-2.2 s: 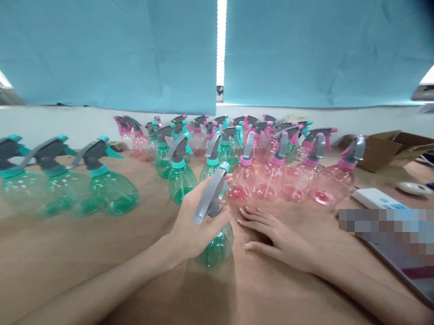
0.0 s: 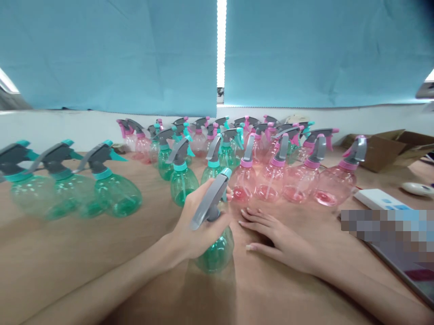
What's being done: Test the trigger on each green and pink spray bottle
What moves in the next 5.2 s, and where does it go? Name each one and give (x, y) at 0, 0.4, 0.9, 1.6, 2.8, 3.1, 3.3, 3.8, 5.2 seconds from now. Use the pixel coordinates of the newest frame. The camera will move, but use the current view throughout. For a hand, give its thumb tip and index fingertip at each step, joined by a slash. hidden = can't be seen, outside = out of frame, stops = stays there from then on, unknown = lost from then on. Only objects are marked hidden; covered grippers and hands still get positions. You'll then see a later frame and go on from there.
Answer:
green spray bottle with grey head: (214, 235) (215, 233) (215, 233) (174, 250) (150, 193) (152, 191) (151, 191) (150, 186) (150, 186)
green spray bottle with grey head: (183, 181) (183, 181) (183, 181) (183, 181) (183, 181) (183, 181) (183, 181) (183, 181) (199, 264)
left hand: (226, 214)/(231, 199) (227, 211)/(233, 197) (224, 212)/(232, 190) (187, 221)/(185, 194) (113, 219)/(116, 224) (116, 217)/(121, 221) (118, 221)/(122, 224) (149, 217)/(152, 221) (216, 231)/(206, 200)

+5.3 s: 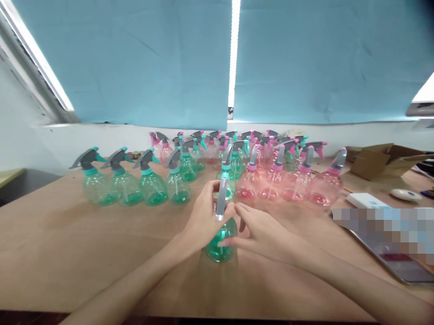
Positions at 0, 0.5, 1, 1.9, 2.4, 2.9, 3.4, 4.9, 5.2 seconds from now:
green spray bottle with grey head: (220, 231) (229, 215) (229, 210) stops
left hand: (232, 204)/(227, 189) (236, 195)/(237, 186) stops
right hand: (222, 243)/(229, 224) (252, 238)/(248, 217) (244, 236)/(239, 212) (247, 234)/(241, 214) stops

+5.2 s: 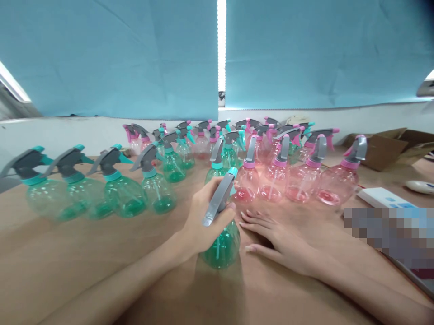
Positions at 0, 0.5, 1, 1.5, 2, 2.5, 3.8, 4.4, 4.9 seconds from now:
left hand: (232, 205)/(232, 196) (233, 205)/(233, 196) (233, 205)/(234, 194) (233, 205)/(233, 195) (231, 206)/(229, 201) (231, 206)/(231, 204) (231, 206)/(234, 194) (232, 205)/(238, 187) (232, 206)/(235, 194)

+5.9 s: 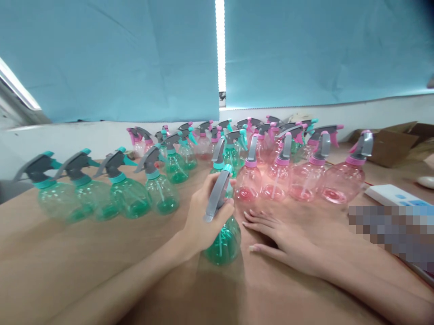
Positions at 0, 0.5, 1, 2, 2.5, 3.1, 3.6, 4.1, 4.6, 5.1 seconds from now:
green spray bottle with grey head: (221, 229) (222, 229) (221, 230) (222, 230) (221, 232) (223, 233) (223, 233) (225, 232) (203, 228) (188, 196)
left hand: (230, 202)/(233, 180) (232, 200)/(236, 184) (232, 201)/(235, 188) (232, 201)/(236, 186) (230, 202)/(235, 196) (232, 201)/(236, 186) (232, 202)/(235, 186) (235, 204)/(239, 190) (203, 217)/(196, 193) (163, 226)/(164, 231)

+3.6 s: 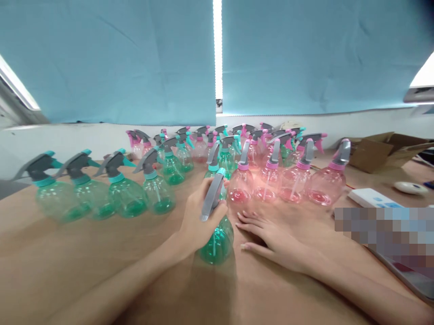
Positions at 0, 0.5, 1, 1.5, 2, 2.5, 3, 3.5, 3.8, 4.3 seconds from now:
green spray bottle with grey head: (215, 229) (217, 229) (198, 225) (185, 197) (186, 191) (186, 189) stops
green spray bottle with grey head: (212, 172) (212, 172) (212, 172) (212, 172) (212, 172) (212, 172) (212, 172) (211, 183) (214, 188) (222, 235)
left hand: (223, 201)/(226, 187) (226, 203)/(230, 190) (197, 215)/(191, 193) (159, 225)/(160, 229) (163, 223)/(168, 218) (163, 223)/(169, 216) (166, 226)/(170, 224) (176, 244)/(181, 242) (189, 240)/(193, 239) (229, 209)/(216, 184)
right hand: (242, 250)/(235, 225) (227, 252)/(226, 214) (184, 239)/(194, 212) (171, 206)/(182, 182) (172, 197)/(185, 172) (173, 196)/(188, 168) (216, 193)/(220, 185) (203, 182)/(216, 174) (206, 189)/(217, 181) (211, 239)/(225, 213)

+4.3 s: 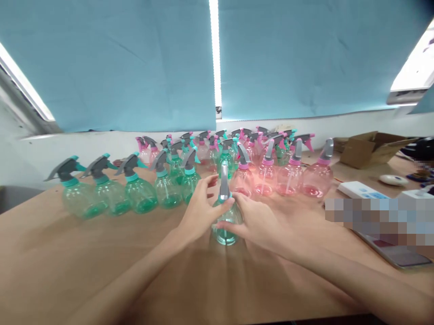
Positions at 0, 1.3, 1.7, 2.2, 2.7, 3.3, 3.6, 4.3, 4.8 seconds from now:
green spray bottle with grey head: (226, 218) hidden (222, 201) stops
right hand: (216, 223)/(227, 203) (247, 252)/(235, 212) (244, 240)/(237, 212) (243, 237)/(238, 213) stops

